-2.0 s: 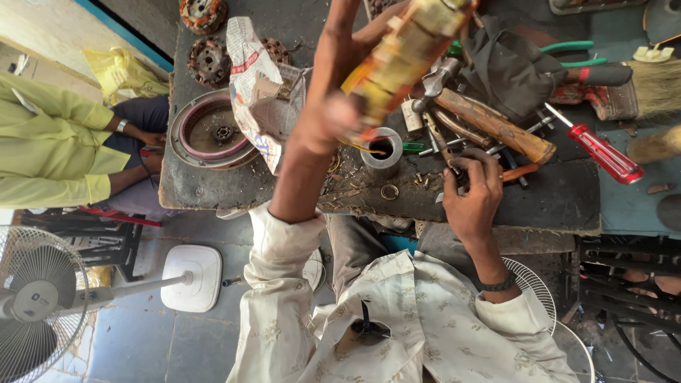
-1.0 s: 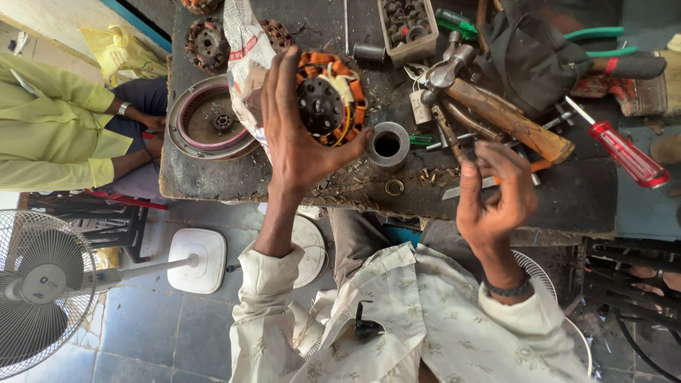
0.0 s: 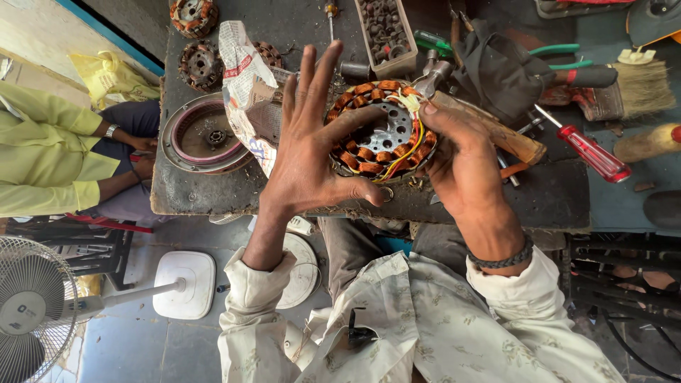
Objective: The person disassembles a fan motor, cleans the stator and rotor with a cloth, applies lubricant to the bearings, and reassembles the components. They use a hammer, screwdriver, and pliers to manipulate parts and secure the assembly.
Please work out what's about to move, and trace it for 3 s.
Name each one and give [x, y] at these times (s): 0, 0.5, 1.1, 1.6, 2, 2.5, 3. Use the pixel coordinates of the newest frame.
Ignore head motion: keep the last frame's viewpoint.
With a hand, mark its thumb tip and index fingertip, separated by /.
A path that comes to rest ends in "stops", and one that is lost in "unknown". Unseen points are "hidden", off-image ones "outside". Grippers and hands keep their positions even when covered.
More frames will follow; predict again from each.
copper-wound fan stator with yellow and red wires: [381, 130] [387, 131] [392, 136] [392, 138] [391, 144] [434, 141] [459, 134]
crumpled newspaper sheet: [251, 96] [251, 96] [251, 96] [251, 96] [251, 96] [251, 96] [265, 113]
left hand: [382, 209]/[378, 115] [388, 229]/[385, 144] [391, 204]/[391, 119] [371, 206]/[370, 133] [397, 217]/[397, 134] [308, 154]/[272, 123] [219, 125]/[215, 120]
right hand: [437, 111]/[422, 106] [444, 112]/[429, 107] [444, 115]/[429, 110] [445, 119]/[431, 111] [442, 126]/[425, 121] [490, 133]/[477, 124] [517, 137]/[499, 130]

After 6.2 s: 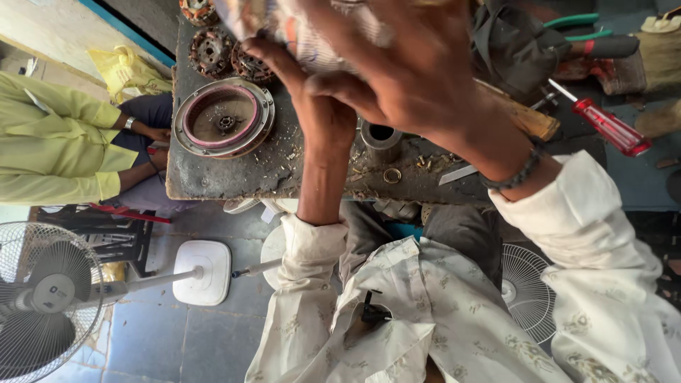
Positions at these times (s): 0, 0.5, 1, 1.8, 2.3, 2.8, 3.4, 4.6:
crumpled newspaper sheet: [303, 32] [345, 48] [369, 61] [361, 37] [357, 12] outside hidden hidden
left hand: [274, 61]/[252, 29] [323, 86]/[262, 29] [337, 65]/[347, 41] [308, 21]/[332, 12] outside outside [292, 124]/[298, 116] [329, 159]/[329, 151]
right hand: [335, 69]/outside [380, 10]/outside [366, 39]/[364, 12] outside/[402, 19] unknown

